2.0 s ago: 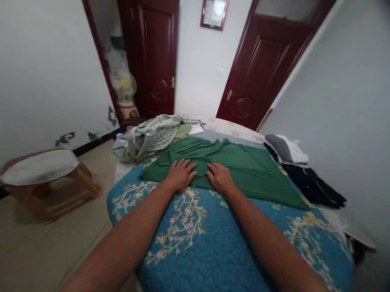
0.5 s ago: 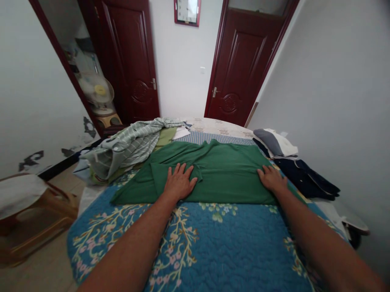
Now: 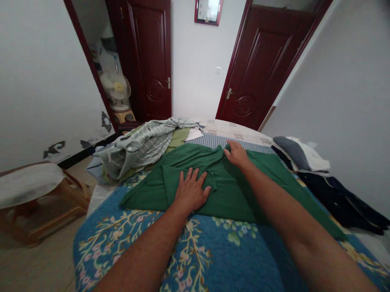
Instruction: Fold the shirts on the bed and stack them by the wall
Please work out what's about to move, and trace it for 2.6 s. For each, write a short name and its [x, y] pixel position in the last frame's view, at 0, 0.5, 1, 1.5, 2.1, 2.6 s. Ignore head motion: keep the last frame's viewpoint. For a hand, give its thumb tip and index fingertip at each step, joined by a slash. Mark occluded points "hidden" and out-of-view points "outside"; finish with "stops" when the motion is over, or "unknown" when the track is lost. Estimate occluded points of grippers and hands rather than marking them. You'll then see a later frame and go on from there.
green T-shirt: [222, 182] [221, 182] [224, 191] [225, 192] [228, 193] [217, 186]
left hand: [211, 188]/[206, 173] [211, 187]/[207, 173] [211, 187]/[206, 173] [210, 186]/[207, 174] [188, 162]/[189, 163] unknown
right hand: [225, 150]/[227, 141] [238, 147]/[236, 144] [236, 178]/[233, 179] [232, 158]/[233, 153] [207, 181]/[200, 169] [273, 174]/[269, 171]

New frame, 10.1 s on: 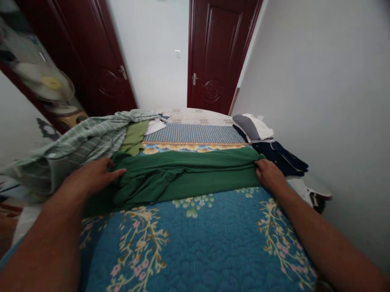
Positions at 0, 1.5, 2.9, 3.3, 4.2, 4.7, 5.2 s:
green T-shirt: [180, 174] [184, 165] [182, 173] [181, 171] [181, 176] [179, 181] [181, 176]
right hand: [258, 168]/[255, 164] [254, 132]/[251, 130] [262, 163]/[259, 161] [263, 165]/[260, 162] [159, 196]/[155, 193] [179, 172]/[177, 172] [183, 167]/[184, 172]

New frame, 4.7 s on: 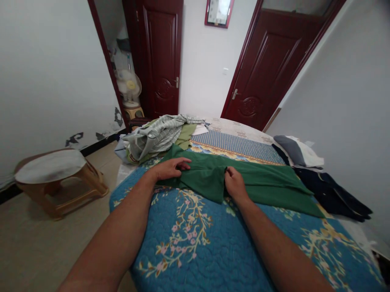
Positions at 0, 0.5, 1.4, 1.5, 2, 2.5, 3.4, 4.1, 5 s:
left hand: [182, 175]/[193, 163] [182, 180]/[194, 166] [190, 164]/[188, 165] [189, 163]/[188, 165] [193, 155]/[190, 161] [200, 156]/[199, 159] [196, 161]/[199, 155] [195, 159]/[191, 153] [194, 158]/[189, 152]
right hand: [223, 170]/[220, 170] [227, 167]/[225, 172] [230, 171]/[228, 164] [228, 171]/[226, 164] [229, 170]/[227, 164] [228, 171]/[225, 165] [231, 173]/[227, 167] [238, 167]/[240, 161] [267, 162]/[266, 163]

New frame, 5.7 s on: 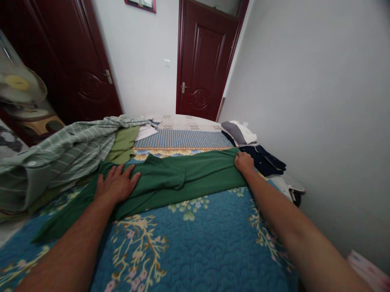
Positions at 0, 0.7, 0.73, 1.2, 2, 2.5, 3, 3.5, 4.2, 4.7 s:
right hand: [236, 156]/[237, 156] [218, 170]/[217, 166] [218, 168]/[216, 163] unknown

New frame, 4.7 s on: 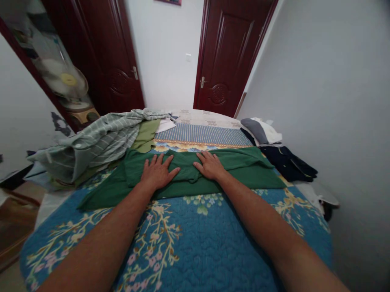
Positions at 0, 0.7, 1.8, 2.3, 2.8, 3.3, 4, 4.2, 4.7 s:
right hand: [194, 163]/[197, 154] [247, 153]/[250, 151] [244, 160]/[241, 159] [244, 160]/[242, 159] [243, 160]/[242, 160] [240, 155]/[238, 153] [237, 149]/[237, 151] stops

